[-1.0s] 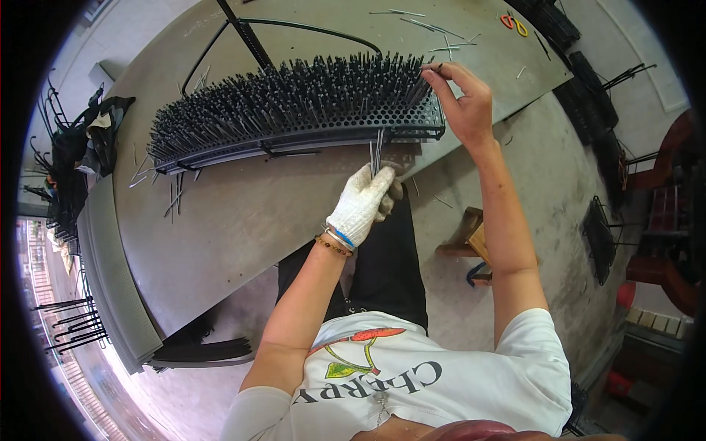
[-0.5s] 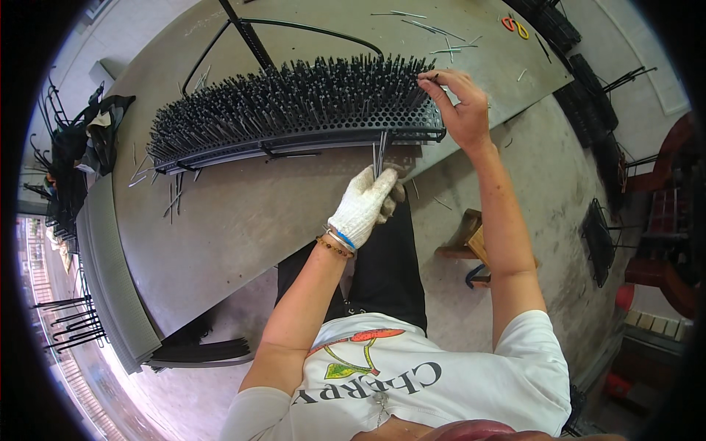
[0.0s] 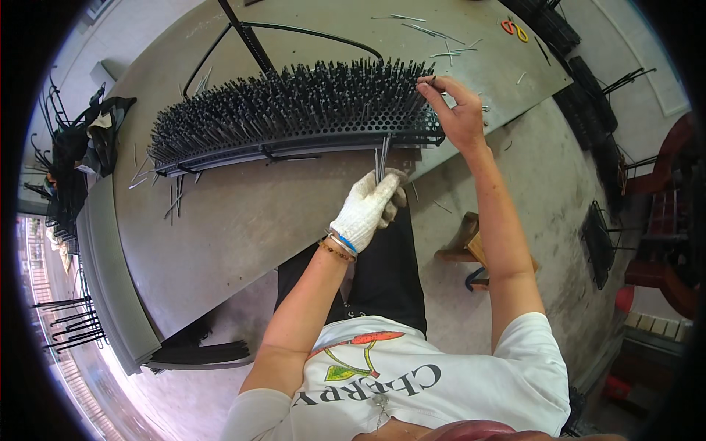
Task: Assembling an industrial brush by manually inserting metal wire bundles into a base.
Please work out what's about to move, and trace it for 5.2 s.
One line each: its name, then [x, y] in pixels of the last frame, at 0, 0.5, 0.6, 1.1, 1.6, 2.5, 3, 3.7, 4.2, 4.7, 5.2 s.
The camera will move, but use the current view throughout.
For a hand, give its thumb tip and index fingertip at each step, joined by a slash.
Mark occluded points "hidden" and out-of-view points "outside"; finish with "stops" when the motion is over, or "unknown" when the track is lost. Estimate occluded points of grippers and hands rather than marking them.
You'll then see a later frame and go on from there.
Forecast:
bundle of thin metal wires: [381, 162] [381, 164] [380, 164] [381, 164] [382, 161] [387, 164] [378, 164] [377, 165] [375, 160] [375, 156] [399, 95]
few thin metal wires: [419, 93] [404, 102] [401, 105] [406, 101] [403, 107] hidden hidden hidden hidden hidden hidden
few thin metal wires: hidden hidden hidden hidden hidden [414, 127] [399, 95] [396, 101] [376, 99] hidden hidden
left hand: [397, 177]/[400, 179] [395, 178]/[399, 182] [396, 178]/[400, 183] [396, 180]/[400, 182] [394, 176]/[402, 179] [396, 178]/[405, 182] [382, 176]/[395, 177] [379, 178]/[390, 178] [380, 176]/[390, 178] [381, 176]/[393, 177] [332, 184]/[337, 173]
right hand: [422, 92]/[422, 84] [412, 99]/[412, 86] [409, 103]/[408, 92] [414, 94]/[414, 87] [410, 103]/[412, 95] [407, 131]/[398, 128] [403, 91]/[404, 83] [395, 100]/[397, 75] [393, 101]/[382, 87] [386, 144]/[383, 132] [403, 92]/[403, 78]

